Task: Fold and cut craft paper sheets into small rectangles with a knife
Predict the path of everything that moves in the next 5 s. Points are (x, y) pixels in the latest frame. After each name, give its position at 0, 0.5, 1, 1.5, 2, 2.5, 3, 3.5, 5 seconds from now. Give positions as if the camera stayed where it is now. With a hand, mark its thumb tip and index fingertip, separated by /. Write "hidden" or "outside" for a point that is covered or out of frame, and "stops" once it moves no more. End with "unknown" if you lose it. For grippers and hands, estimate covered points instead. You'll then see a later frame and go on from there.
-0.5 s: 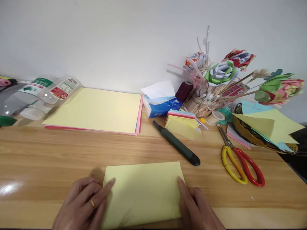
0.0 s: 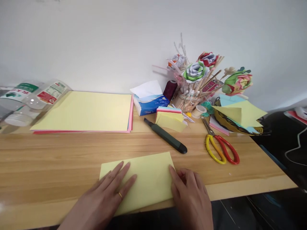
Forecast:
dark green utility knife: (166, 137) (166, 137) (166, 137) (166, 137) (166, 137) (166, 137) (166, 137) (166, 137) outside
yellow craft paper sheet: (138, 181) (144, 178) (140, 183) (137, 180) (140, 181) (140, 182) (136, 189) (119, 152) (137, 157)
left hand: (107, 192)/(136, 177) (113, 195)/(131, 179) (116, 195)/(138, 178) (158, 226)/(151, 190) outside/(112, 206) outside/(114, 210) outside/(94, 221) (114, 195)/(127, 187) (168, 187)/(150, 148)
right hand: (176, 179)/(171, 167) (107, 221)/(128, 173) (150, 222)/(169, 166) (168, 189)/(168, 166) outside/(137, 189) (165, 225)/(162, 200) (193, 219)/(174, 199) (172, 150)/(172, 137) outside

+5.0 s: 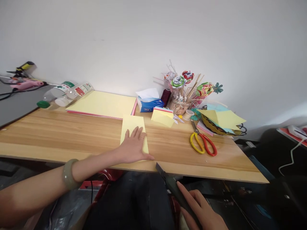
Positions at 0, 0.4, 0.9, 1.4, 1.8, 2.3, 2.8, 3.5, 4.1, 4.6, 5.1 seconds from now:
dark green utility knife: (177, 192) (173, 191) (167, 187) (166, 184) (166, 183) (166, 180) (166, 177) (164, 168) (164, 165) (164, 163) (162, 157)
left hand: (154, 159)/(145, 134) (147, 142)/(145, 132) (148, 142)/(145, 132) (148, 142)/(145, 132) (147, 145)/(145, 132) unknown
right hand: (185, 208)/(177, 182) (182, 205)/(171, 183) (177, 198)/(167, 180) (174, 196)/(166, 176) (174, 195)/(166, 175) (175, 192)/(167, 173) (174, 184)/(166, 169) (170, 176)/(163, 160) (169, 172)/(162, 158) (170, 172)/(162, 157) (167, 165)/(160, 150)

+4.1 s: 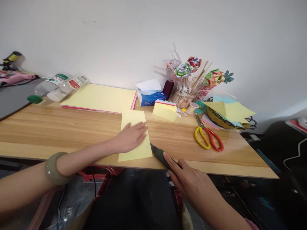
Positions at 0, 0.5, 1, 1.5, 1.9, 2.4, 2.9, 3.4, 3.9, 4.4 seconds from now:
dark green utility knife: (167, 162) (167, 161) (166, 154) (164, 147) (162, 143) (162, 139) (160, 133) (157, 126) (157, 119) (183, 135)
left hand: (147, 134)/(148, 127) (144, 129)/(144, 119) (144, 129)/(143, 119) unknown
right hand: (173, 170)/(165, 155) (174, 170)/(165, 154) (171, 163)/(163, 147) (169, 153)/(163, 142) (167, 148)/(162, 138) (165, 144)/(160, 134) (162, 138)/(157, 128) (160, 132)/(156, 122) (158, 125)/(155, 116) (186, 141)/(181, 131)

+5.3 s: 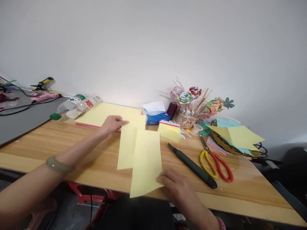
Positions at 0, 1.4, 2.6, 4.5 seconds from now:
yellow craft paper sheet: (147, 163) (154, 171) stops
yellow paper half-sheet: (130, 141) (119, 133) stops
left hand: (129, 121)/(120, 124) (139, 185)/(145, 175) (136, 183)/(143, 172) unknown
right hand: (167, 183)/(157, 184) (162, 165)/(158, 165) (162, 165)/(157, 162) (166, 164)/(161, 158)

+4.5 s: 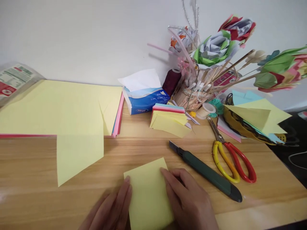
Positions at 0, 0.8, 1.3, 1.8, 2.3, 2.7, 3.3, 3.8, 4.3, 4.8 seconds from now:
dark green utility knife: (206, 171) (206, 171) (206, 171) (206, 171) (206, 171) (206, 171) (206, 171) (206, 171) (199, 169) outside
yellow craft paper sheet: (149, 195) (153, 198) (151, 196) (151, 196) (150, 203) (149, 211) (145, 206) (145, 209) outside (133, 202)
right hand: (168, 181)/(160, 170) (168, 185)/(161, 174) (162, 215)/(161, 175) outside/(131, 214) outside outside outside outside/(173, 222) (199, 178)/(203, 161) outside

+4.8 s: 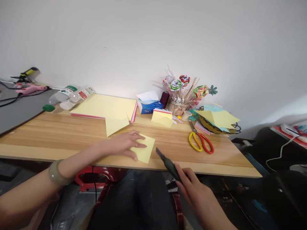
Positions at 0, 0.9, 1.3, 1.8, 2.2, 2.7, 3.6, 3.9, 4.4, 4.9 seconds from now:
dark green utility knife: (174, 171) (166, 186) (167, 175) (169, 169) (169, 166) (168, 159) (164, 144) (168, 137) (180, 139) (187, 144)
yellow craft paper sheet: (142, 148) (140, 148) (140, 143) (142, 143) (141, 143) (141, 143) (141, 143) (142, 144) (140, 146) (149, 139)
left hand: (137, 161)/(146, 148) (142, 152)/(147, 145) (152, 147)/(157, 138) (152, 147)/(156, 136) (152, 147)/(153, 132) (152, 146)/(153, 132) (151, 145)/(152, 131) (151, 139)/(151, 125) (140, 136)/(144, 131) (148, 132)/(143, 131)
right hand: (179, 180)/(175, 163) (181, 201)/(165, 182) (175, 185)/(166, 169) (176, 180)/(167, 165) (174, 175)/(166, 161) (170, 169)/(164, 154) (166, 153)/(161, 141) (169, 144)/(166, 134) (181, 145)/(176, 136) (159, 139)/(155, 139)

